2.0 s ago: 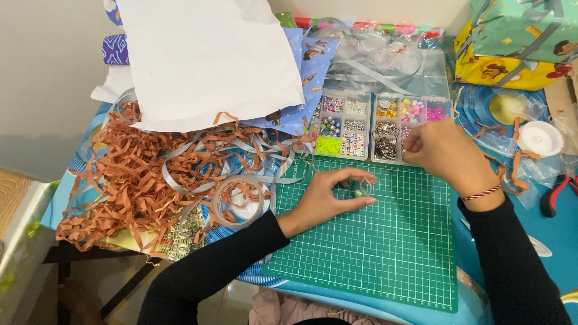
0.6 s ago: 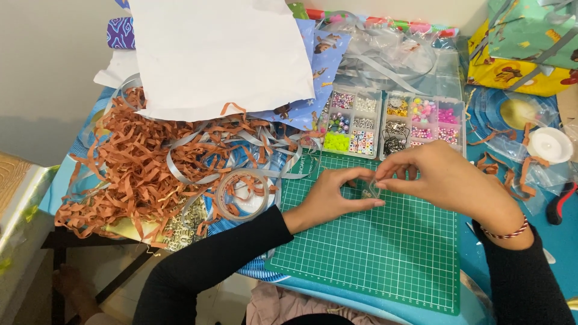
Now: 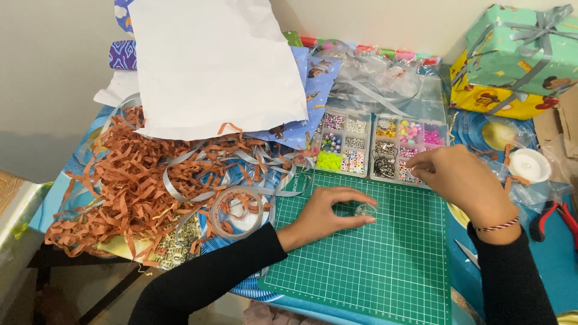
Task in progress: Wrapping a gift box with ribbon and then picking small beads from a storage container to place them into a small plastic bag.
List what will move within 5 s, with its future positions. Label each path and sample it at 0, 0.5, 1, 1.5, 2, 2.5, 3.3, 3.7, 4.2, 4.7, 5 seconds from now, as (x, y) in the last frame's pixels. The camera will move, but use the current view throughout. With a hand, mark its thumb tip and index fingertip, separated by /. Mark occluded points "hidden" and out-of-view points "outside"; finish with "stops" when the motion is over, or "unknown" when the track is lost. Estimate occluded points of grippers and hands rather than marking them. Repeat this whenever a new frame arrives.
white cube bead: hidden hidden hidden hidden (403, 167) (379, 193) (367, 202) hidden hidden hidden hidden
right hand: (419, 169)/(410, 168) (421, 173)/(416, 176) (426, 176)/(410, 167) (416, 168)/(408, 175) (413, 170)/(407, 171) (384, 196)/(376, 192) (375, 206)/(366, 198) (413, 168)/(409, 164) (410, 169)/(412, 177) (412, 173)/(407, 172) (412, 170)/(411, 170)

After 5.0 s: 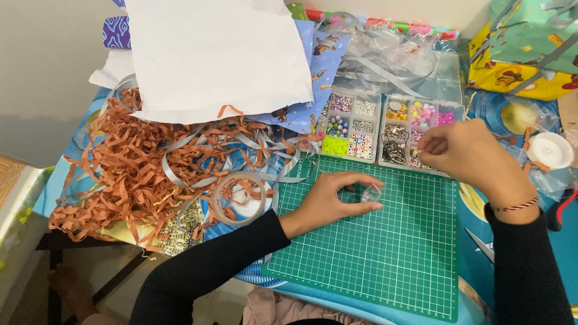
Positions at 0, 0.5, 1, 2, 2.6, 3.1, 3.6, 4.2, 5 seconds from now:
white cube bead: (419, 152) (380, 189) (380, 188) hidden hidden hidden hidden hidden hidden
right hand: (423, 157)/(422, 156) (383, 194)/(378, 191) (389, 171)/(384, 169) (402, 221)/(421, 224) (408, 147)/(405, 156) (415, 162)/(411, 153) (415, 156)/(416, 162) (421, 158)/(422, 158) (380, 193)/(368, 183)

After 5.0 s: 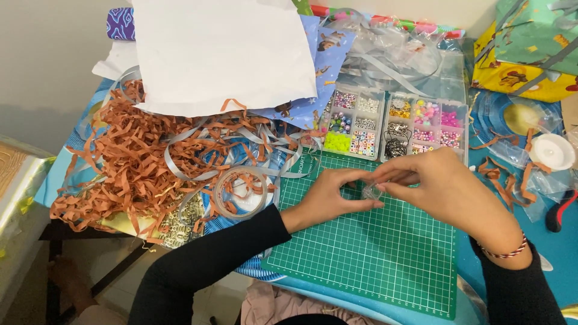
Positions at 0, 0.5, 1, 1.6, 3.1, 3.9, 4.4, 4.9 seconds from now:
white cube bead: hidden hidden hidden hidden hidden hidden (417, 152) (378, 181)
right hand: (383, 189)/(371, 180) (381, 190)/(375, 181) (429, 151)/(423, 151) (418, 154)/(417, 155) (383, 185)/(378, 184) (422, 159)/(423, 151) (424, 158)/(421, 156) (385, 187)/(377, 183)

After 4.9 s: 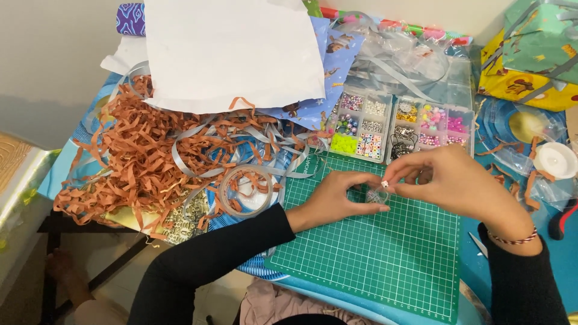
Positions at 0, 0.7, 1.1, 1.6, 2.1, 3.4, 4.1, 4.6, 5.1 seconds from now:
small clear plastic bag: (377, 196) (377, 195) (378, 194) (379, 197) (379, 195) (369, 186) (357, 173) (366, 175) (364, 177)
white cube bead: (385, 183) (392, 218) (392, 218) hidden hidden hidden hidden hidden hidden
left hand: (385, 212)/(389, 188) (385, 212)/(390, 187) (385, 211)/(391, 186) (385, 211)/(392, 188) (385, 211)/(392, 186) (373, 174)/(388, 163) (368, 173)/(379, 160) (372, 178)/(383, 174) (376, 181)/(381, 172)
right hand: (392, 189)/(384, 185) (419, 170)/(414, 171) (412, 275)/(431, 259) (414, 242)/(406, 242) (437, 271)/(435, 253) (434, 158)/(433, 164) (437, 158)/(435, 165) (380, 168)/(378, 165) (376, 166)/(373, 167)

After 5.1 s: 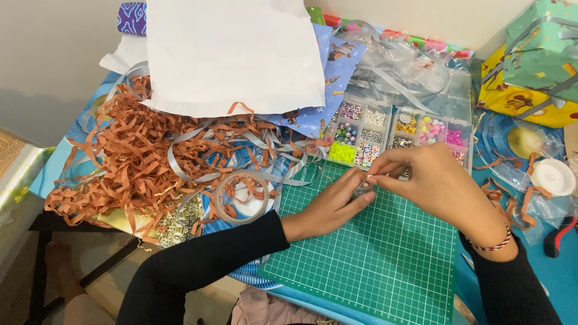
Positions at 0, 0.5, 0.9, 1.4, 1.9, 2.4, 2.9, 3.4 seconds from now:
small clear plastic bag: (361, 189) (361, 189) (358, 199) (374, 211) (379, 214) (381, 217) (379, 214) (379, 220)
left hand: (373, 194)/(378, 184) (372, 194)/(380, 178) (365, 186)/(384, 182) (380, 226)/(388, 191) (383, 232)/(375, 232) (383, 228)/(380, 231) (380, 229)/(374, 229) (380, 231)/(372, 224)
right hand: (374, 179)/(371, 179) (374, 179)/(370, 176) (405, 160)/(407, 161) (387, 201)/(380, 214) (393, 202)/(387, 216) (393, 203)/(390, 220) (390, 206)/(388, 222) (388, 210)/(382, 222)

